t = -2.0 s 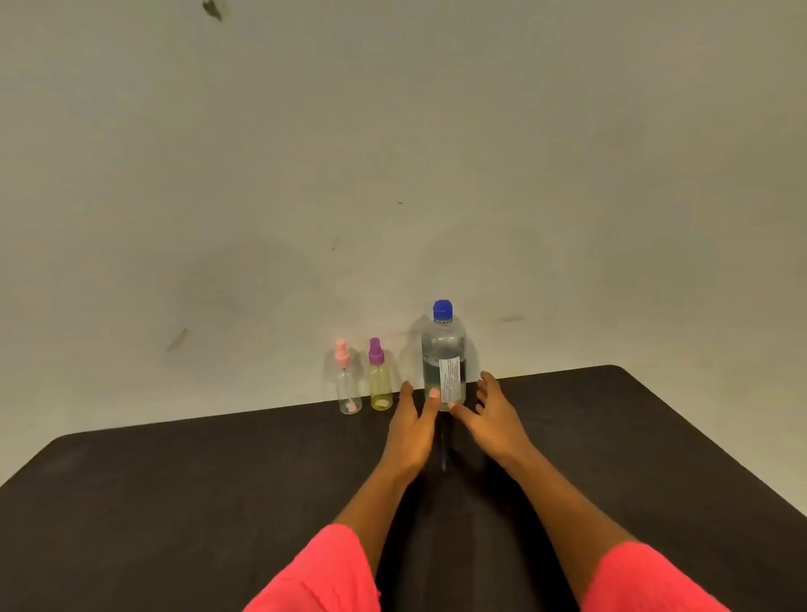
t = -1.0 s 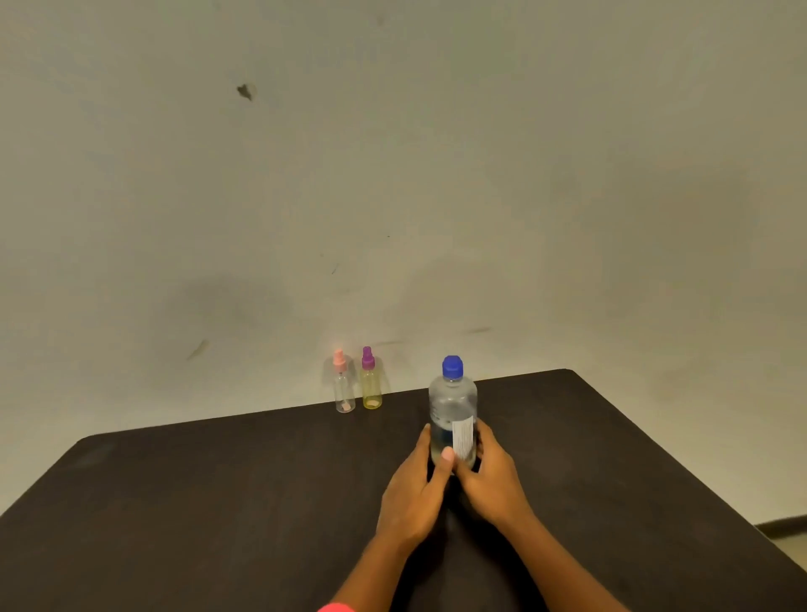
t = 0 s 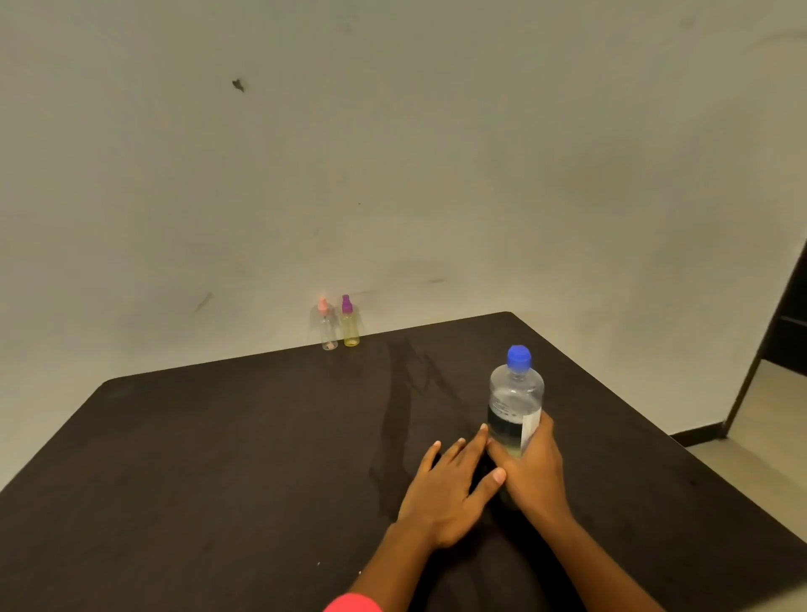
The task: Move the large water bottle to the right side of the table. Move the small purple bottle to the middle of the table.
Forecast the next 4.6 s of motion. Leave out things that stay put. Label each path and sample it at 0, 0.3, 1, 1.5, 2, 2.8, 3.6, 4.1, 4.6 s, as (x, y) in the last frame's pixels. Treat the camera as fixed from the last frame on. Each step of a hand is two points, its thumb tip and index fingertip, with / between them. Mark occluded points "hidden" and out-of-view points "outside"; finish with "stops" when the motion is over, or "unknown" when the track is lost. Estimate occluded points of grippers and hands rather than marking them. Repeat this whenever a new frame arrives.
small yellowish spray bottle: (349, 329) (349, 329) (349, 329) (349, 329) (351, 329) (366, 371) (393, 422) (415, 441) (443, 447)
purple spray nozzle: (347, 304) (347, 304) (347, 304) (347, 304) (348, 304) (363, 343) (390, 388) (413, 405) (442, 410)
left hand: (500, 469)/(487, 422) (457, 427)/(433, 391) (354, 359)/(335, 351) (354, 326)/(342, 323) (357, 322)/(347, 319) (368, 370)/(365, 356) (393, 443)/(383, 411) (411, 469)/(405, 430) (440, 469)/(437, 435)
right hand: (483, 436)/(521, 404) (479, 455)/(521, 390) (375, 362)/(389, 346) (351, 326)/(357, 319) (350, 329)/(354, 322) (360, 379)/(365, 367) (389, 434)/(393, 415) (408, 452)/(413, 436) (437, 461)/(445, 435)

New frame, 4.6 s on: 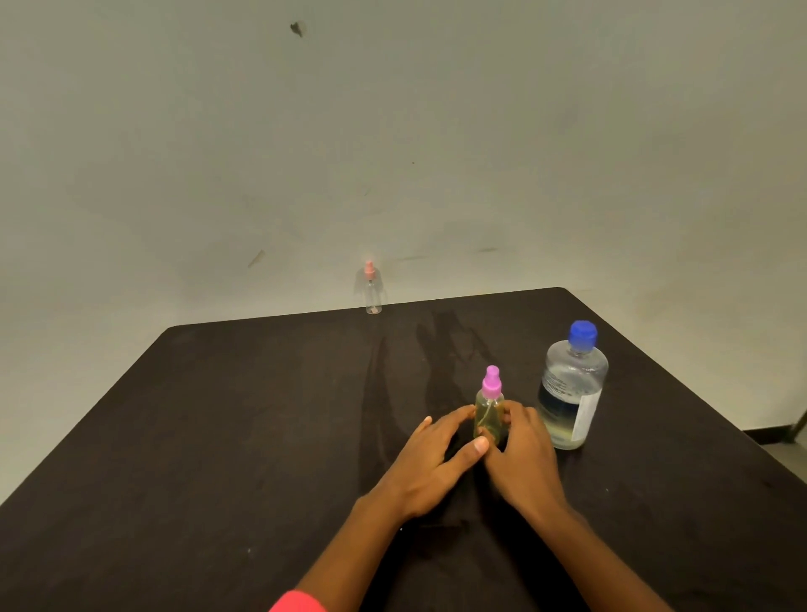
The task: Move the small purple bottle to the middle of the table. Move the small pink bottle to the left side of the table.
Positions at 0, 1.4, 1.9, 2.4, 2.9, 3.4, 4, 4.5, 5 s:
small clear spray bottle with pink nozzle: (372, 289) (371, 288) (374, 296) (371, 331) (377, 376) (382, 402) (378, 416) stops
left hand: (488, 440)/(484, 406) (357, 318)/(354, 294) (368, 334)/(371, 297) (366, 374)/(368, 331) (365, 423)/(371, 377) (373, 445)/(379, 404) (371, 448)/(375, 415) (346, 442)/(347, 396) (520, 407)/(518, 351)
right hand: (483, 432)/(491, 407) (377, 314)/(380, 293) (373, 321)/(368, 298) (369, 358)/(358, 327) (390, 436)/(378, 374) (398, 461)/(374, 400) (391, 463)/(374, 417) (415, 422)/(399, 395) (585, 319)/(619, 287)

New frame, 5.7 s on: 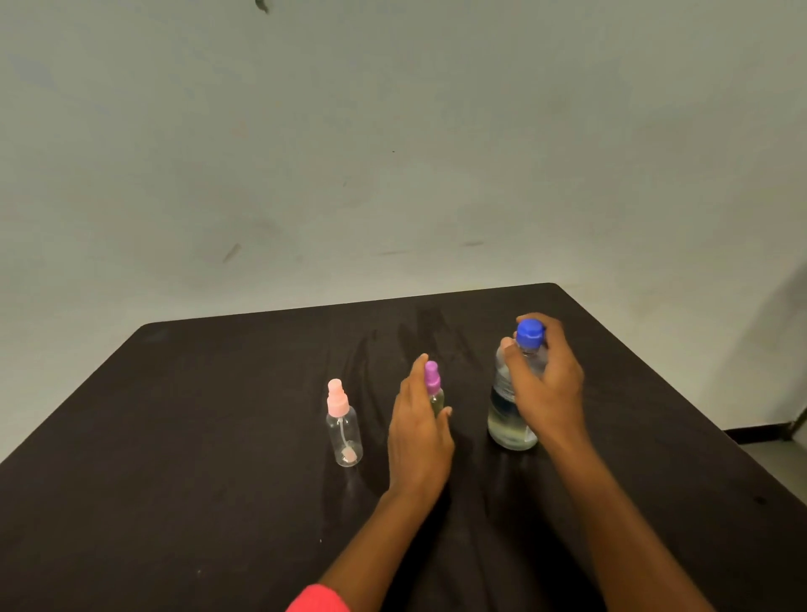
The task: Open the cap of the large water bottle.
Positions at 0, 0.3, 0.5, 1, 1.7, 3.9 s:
large clear water bottle: (517, 394) (464, 389) stops
blue bottle cap: (531, 333) (470, 329) stops
small yellowish spray bottle: (436, 406) (410, 407) (412, 408) (405, 416) stops
purple spray nozzle: (431, 376) (401, 378) stops
left hand: (444, 409)/(423, 352) (423, 408)/(384, 352) (428, 411)/(385, 347) (496, 385)/(427, 312) (485, 370)/(453, 329) (491, 368)/(451, 331)
right hand: (506, 342)/(518, 325) (448, 339)/(457, 321) (443, 338)/(453, 317) (449, 316)/(472, 297) (468, 322)/(455, 315) (455, 326)/(454, 308)

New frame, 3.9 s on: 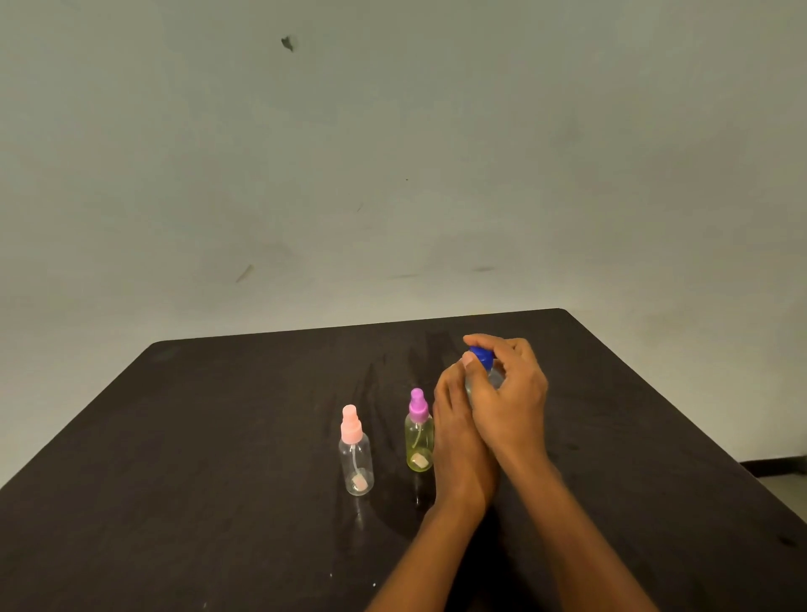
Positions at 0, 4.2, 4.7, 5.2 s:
blue bottle cap: (480, 358) (483, 355) (481, 355) (496, 333)
right hand: (471, 353)/(470, 335) (466, 353)/(476, 333) (465, 358)/(473, 340) (476, 332)/(502, 311)

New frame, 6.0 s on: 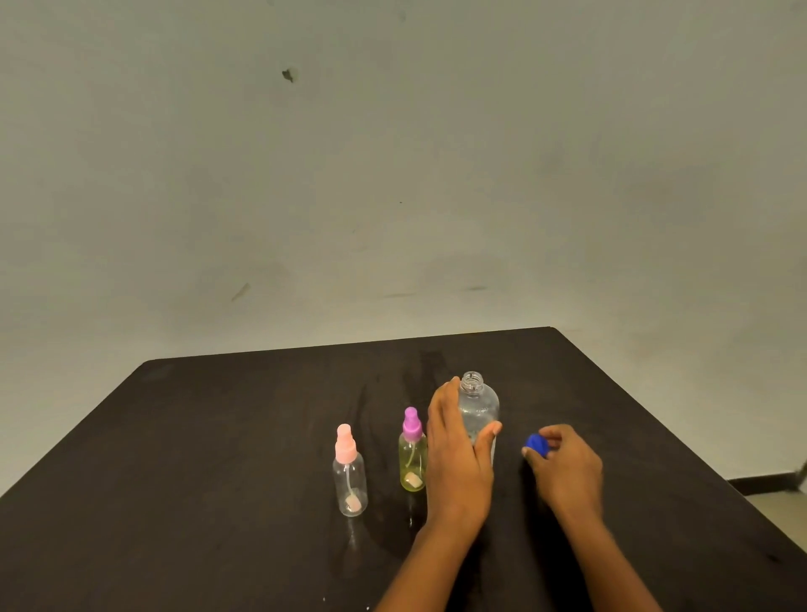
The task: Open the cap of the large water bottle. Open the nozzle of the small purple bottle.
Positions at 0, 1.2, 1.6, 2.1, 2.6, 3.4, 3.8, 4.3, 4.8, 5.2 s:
small yellowish spray bottle: (412, 463) (412, 463) (417, 454) (415, 430) (408, 433) (389, 459) (378, 459) (383, 468) (376, 466) (366, 467)
purple spray nozzle: (411, 423) (411, 423) (416, 414) (434, 390) (427, 394) (426, 437) (421, 442) (434, 456) (432, 460) (421, 451)
left hand: (492, 418)/(458, 374) (434, 459)/(387, 411) (431, 449)/(428, 417) (429, 428)/(417, 403) (417, 432)/(404, 387) (399, 471)/(395, 428) (384, 470)/(383, 435) (390, 476)/(391, 440) (387, 478)/(390, 438) (379, 477)/(383, 437)
right hand: (526, 450)/(540, 436) (542, 414)/(578, 380) (472, 383)/(481, 355) (410, 394)/(423, 381) (415, 410)/(406, 366) (400, 456)/(406, 397) (396, 453)/(396, 435) (411, 447)/(405, 446) (411, 449)/(411, 440) (397, 464)/(398, 431)

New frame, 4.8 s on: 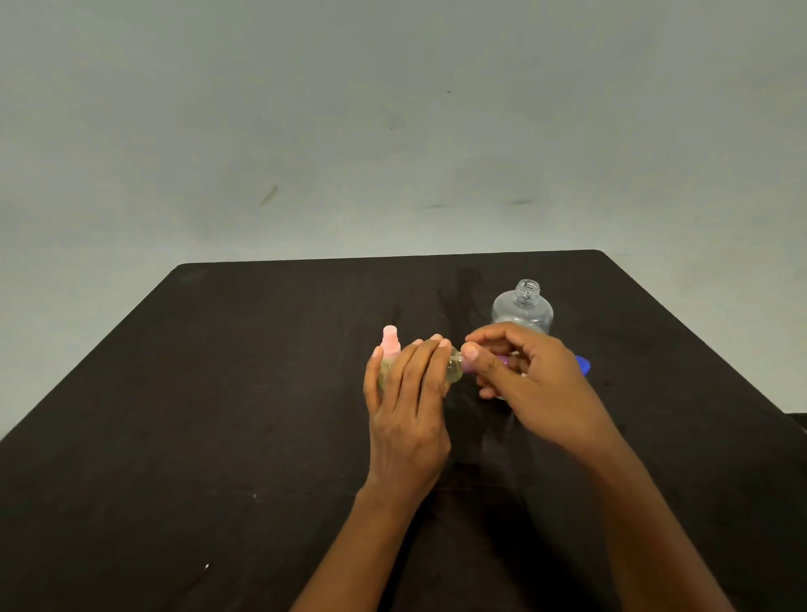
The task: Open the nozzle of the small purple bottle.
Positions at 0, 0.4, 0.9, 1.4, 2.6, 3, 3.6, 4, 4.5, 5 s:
small yellowish spray bottle: (426, 366) (416, 366) (408, 365) (409, 366) (414, 363) stops
purple spray nozzle: (485, 362) (476, 353) (463, 345) (470, 349) (473, 352) (474, 351) (475, 349) (478, 350) (495, 334) (489, 340)
left hand: (433, 379)/(440, 340) (426, 378)/(433, 339) stops
right hand: (466, 350)/(464, 343) (451, 364)/(452, 332) (453, 351)/(448, 326) (442, 350)/(438, 327) (453, 349)/(453, 346) (453, 343)/(453, 345) (455, 357)/(447, 342) (455, 345)/(454, 345) (479, 349)/(465, 325) (480, 361)/(459, 333)

